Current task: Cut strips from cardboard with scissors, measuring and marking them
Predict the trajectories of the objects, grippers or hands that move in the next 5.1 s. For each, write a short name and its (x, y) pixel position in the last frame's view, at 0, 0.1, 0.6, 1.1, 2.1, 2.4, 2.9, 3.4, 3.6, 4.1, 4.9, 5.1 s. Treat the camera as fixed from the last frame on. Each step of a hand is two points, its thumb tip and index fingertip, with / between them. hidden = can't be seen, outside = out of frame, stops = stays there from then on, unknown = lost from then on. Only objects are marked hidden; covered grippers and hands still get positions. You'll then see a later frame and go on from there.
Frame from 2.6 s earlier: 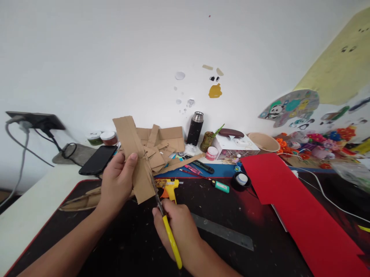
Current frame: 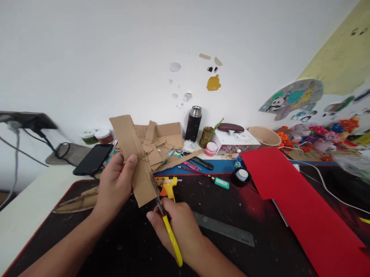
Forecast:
brown cardboard strip: (134, 159) (134, 159) (133, 160) (117, 152) (124, 155) (124, 155) (125, 154) (124, 155) (121, 153) (117, 153) (110, 150) (109, 149)
yellow and red scissors: (164, 215) (164, 215) (163, 211) (152, 196) (155, 201) (155, 200) (155, 200) (156, 199) (155, 200) (153, 201) stops
left hand: (138, 153)/(141, 156) (139, 153)/(141, 156) (139, 152)/(140, 156) (119, 142)/(124, 146) (126, 147)/(130, 151) (128, 148)/(131, 151) (128, 146)/(131, 150) (126, 146)/(130, 149) (124, 146)/(128, 148) (120, 143)/(124, 147) unknown
right hand: (148, 216)/(155, 220) (146, 217)/(154, 220) (143, 214)/(150, 214) (135, 197)/(141, 199) (144, 198)/(148, 206) (142, 200)/(147, 204) (129, 207)/(145, 203) (129, 206)/(145, 201) (127, 209)/(145, 200) (125, 214)/(143, 202) (123, 223)/(142, 202) (124, 223)/(142, 200)

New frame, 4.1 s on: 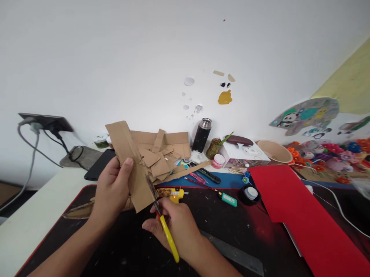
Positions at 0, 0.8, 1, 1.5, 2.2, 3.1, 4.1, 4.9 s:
brown cardboard strip: (130, 165) (125, 162) (124, 162) (135, 166) (132, 165) (140, 170) stops
right hand: (135, 230)/(150, 215) (132, 238)/(149, 215) (132, 238)/(149, 213) (137, 236)/(152, 213) (137, 232)/(153, 213) (145, 217)/(155, 215) (145, 220)/(152, 218) (154, 215)/(153, 221)

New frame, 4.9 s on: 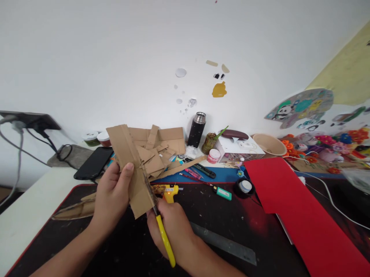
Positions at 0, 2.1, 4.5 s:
brown cardboard strip: (130, 170) (136, 175) (143, 180)
left hand: (136, 161)/(136, 162) (139, 166)/(141, 165) (147, 169)/(148, 168)

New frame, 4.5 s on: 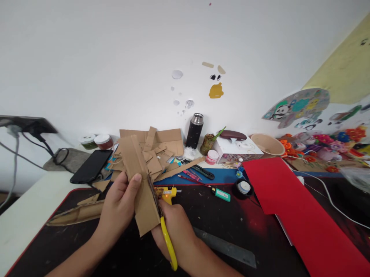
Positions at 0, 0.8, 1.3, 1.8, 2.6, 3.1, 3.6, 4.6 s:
brown cardboard strip: (139, 183) (139, 183) (144, 190) (143, 189) (143, 191) (143, 191) (135, 186) (152, 196)
yellow and red scissors: (161, 218) (163, 215) (163, 214) (164, 214) (163, 217) (163, 216) (167, 212) (178, 203)
left hand: (143, 172)/(145, 171) (145, 171)/(144, 172) (149, 175)/(150, 176) (150, 176)/(150, 175) (147, 177)/(148, 176) (147, 177)/(148, 175) (140, 170)/(138, 170) (161, 184)/(161, 181)

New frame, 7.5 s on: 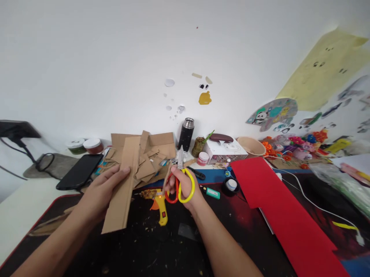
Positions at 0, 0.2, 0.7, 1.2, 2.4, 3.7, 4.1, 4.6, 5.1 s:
brown cardboard strip: hidden (128, 186) (122, 179) (132, 184) (141, 194) (141, 196) (141, 196) (141, 195) (141, 190)
yellow and red scissors: (180, 175) (183, 175) (161, 206) (154, 213) (156, 213) (156, 216) (156, 216) (156, 216) (157, 213)
right hand: (170, 167)/(171, 176) (175, 164)/(171, 163) (157, 208)/(142, 201) (136, 221)/(136, 214) (133, 220)/(140, 215) (135, 213)/(142, 222) (138, 211)/(143, 222) (139, 211)/(147, 223) (141, 209)/(145, 220)

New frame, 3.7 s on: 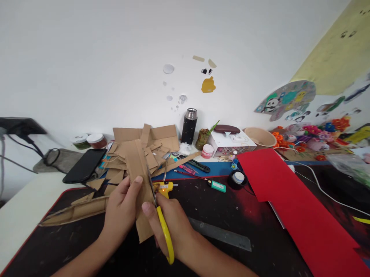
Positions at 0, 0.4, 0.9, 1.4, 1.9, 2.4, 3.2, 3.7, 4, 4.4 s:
brown cardboard strip: (142, 189) (142, 190) (142, 189) (142, 183) (138, 191) (141, 196) (142, 197) stops
left hand: (146, 175)/(142, 185) (146, 175)/(143, 184) (147, 175)/(142, 185) (147, 172)/(144, 183) (140, 166)/(141, 174) (147, 168)/(141, 181) (146, 169)/(142, 180) (146, 170)/(144, 180) (145, 170)/(142, 183) (150, 171)/(146, 181)
right hand: (136, 206)/(145, 215) (139, 204)/(146, 215) (140, 204)/(149, 216) (143, 202)/(147, 213) (131, 216)/(143, 217) (124, 230)/(140, 216) (138, 208)/(147, 218) (137, 208)/(147, 219) (137, 209)/(145, 219) (130, 223)/(141, 213)

